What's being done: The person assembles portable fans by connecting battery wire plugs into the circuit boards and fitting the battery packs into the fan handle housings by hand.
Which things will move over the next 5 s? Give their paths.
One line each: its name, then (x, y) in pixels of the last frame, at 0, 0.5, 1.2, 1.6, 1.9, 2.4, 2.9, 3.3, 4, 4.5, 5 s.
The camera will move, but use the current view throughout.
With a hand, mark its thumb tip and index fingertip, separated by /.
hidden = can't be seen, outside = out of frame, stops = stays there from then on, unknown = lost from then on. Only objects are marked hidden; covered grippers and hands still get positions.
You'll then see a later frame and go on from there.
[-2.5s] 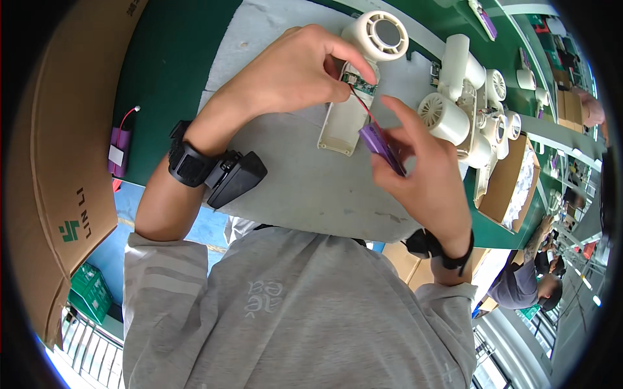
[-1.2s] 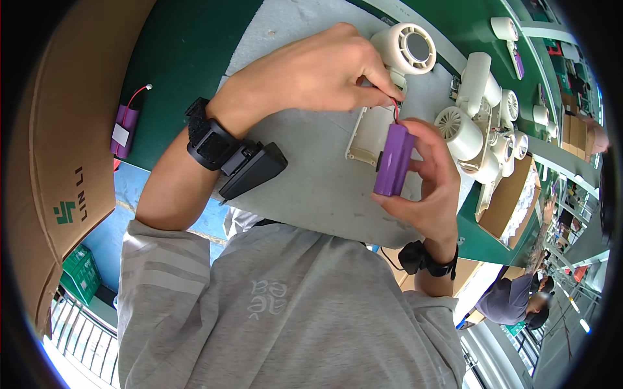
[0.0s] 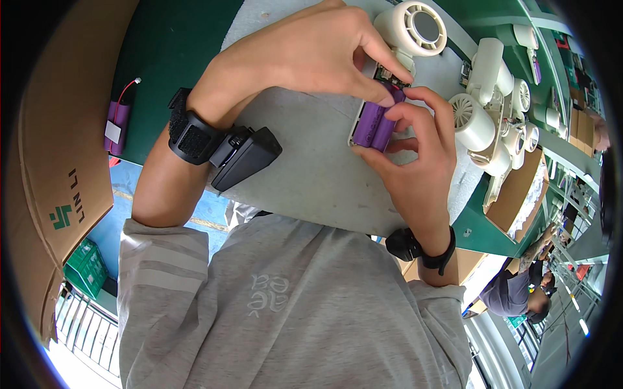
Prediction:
white handheld fan housing: (394, 74) (408, 75) hidden (562, 49) stops
purple battery pack: (378, 119) (378, 120) outside (510, 10) (526, 27) (553, 66) stops
white handheld fan with purple battery: hidden hidden hidden outside outside (402, 68) (391, 66) (394, 64) (384, 68) stops
left hand: (379, 85)/(403, 80) (369, 104)/(397, 77) (375, 26)/(391, 4) (373, 11)/outside outside (386, 70)/(392, 21) (345, 53)/(363, 43) (351, 72)/(377, 54) (347, 64)/(390, 34) (349, 61)/(372, 53) (357, 61)/(355, 49)
right hand: (368, 145)/(390, 113) (363, 149)/(389, 94) (442, 6)/outside outside outside (415, 39)/(426, 15) (368, 79)/(374, 55) (376, 75)/(379, 63) (362, 85)/(366, 77) (385, 68)/(392, 50) (387, 66)/(392, 52)

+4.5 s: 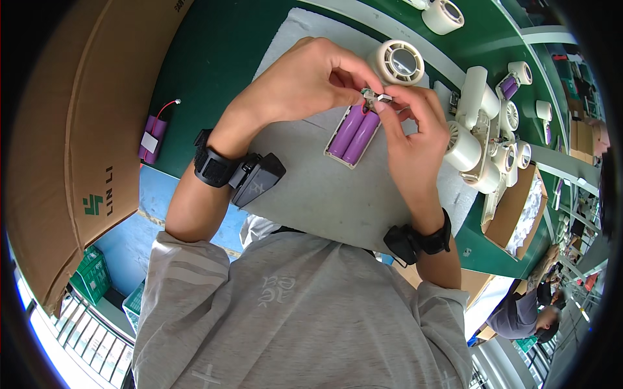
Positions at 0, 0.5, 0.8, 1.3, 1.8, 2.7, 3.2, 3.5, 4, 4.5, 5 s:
white handheld fan with purple battery: (376, 101) (375, 101) (377, 102) (378, 104) (375, 106) (369, 104) (365, 106) (369, 107) (386, 108) stops
left hand: (353, 99)/(372, 92) (360, 98)/(358, 89) (358, 96)/(360, 89) (353, 103)/(362, 96) (351, 100)/(370, 95) (358, 107)/(385, 94) (366, 105)/(385, 96) (372, 99)/(396, 92) (361, 112)/(388, 110) (355, 102)/(371, 91) (351, 103)/(367, 94)
right hand: (382, 103)/(388, 88) (385, 102)/(389, 90) (386, 105)/(387, 90) (387, 108)/(383, 95) (386, 106)/(383, 95) (387, 111)/(388, 95) (388, 109)/(387, 90) (389, 109)/(390, 92) (393, 120)/(394, 99) stops

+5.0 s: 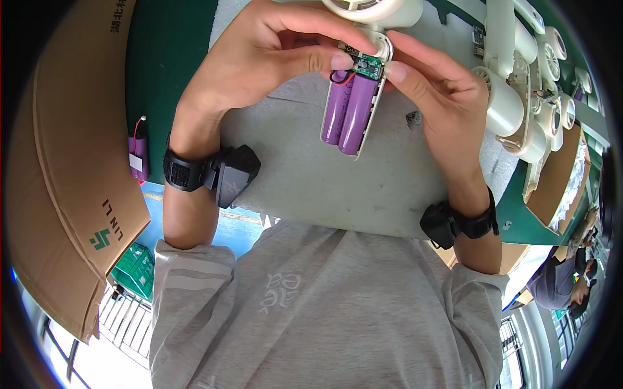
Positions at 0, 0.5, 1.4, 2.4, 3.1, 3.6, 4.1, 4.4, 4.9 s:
white handheld fan with purple battery: (364, 64) (363, 66) (362, 74) (371, 37) (358, 43) outside hidden hidden hidden
left hand: (332, 61)/(352, 44) (329, 64)/(348, 50) (342, 86)/(361, 87) (340, 57)/(359, 43) (348, 51)/(372, 42) outside unknown

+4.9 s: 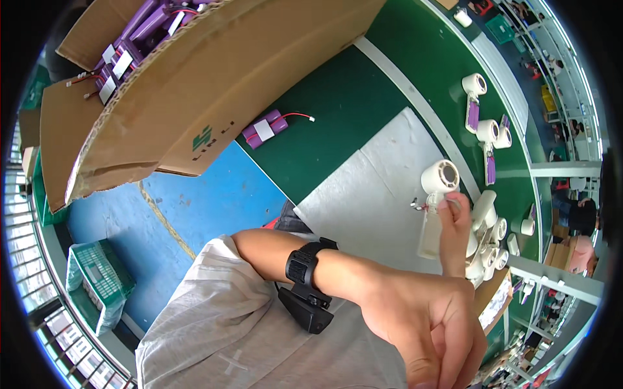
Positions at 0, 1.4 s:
purple battery pack with white label: (265, 128) (409, 225)
left hand: outside (403, 217)/(413, 195)
right hand: (436, 197)/(442, 190) (440, 219)/(445, 216)

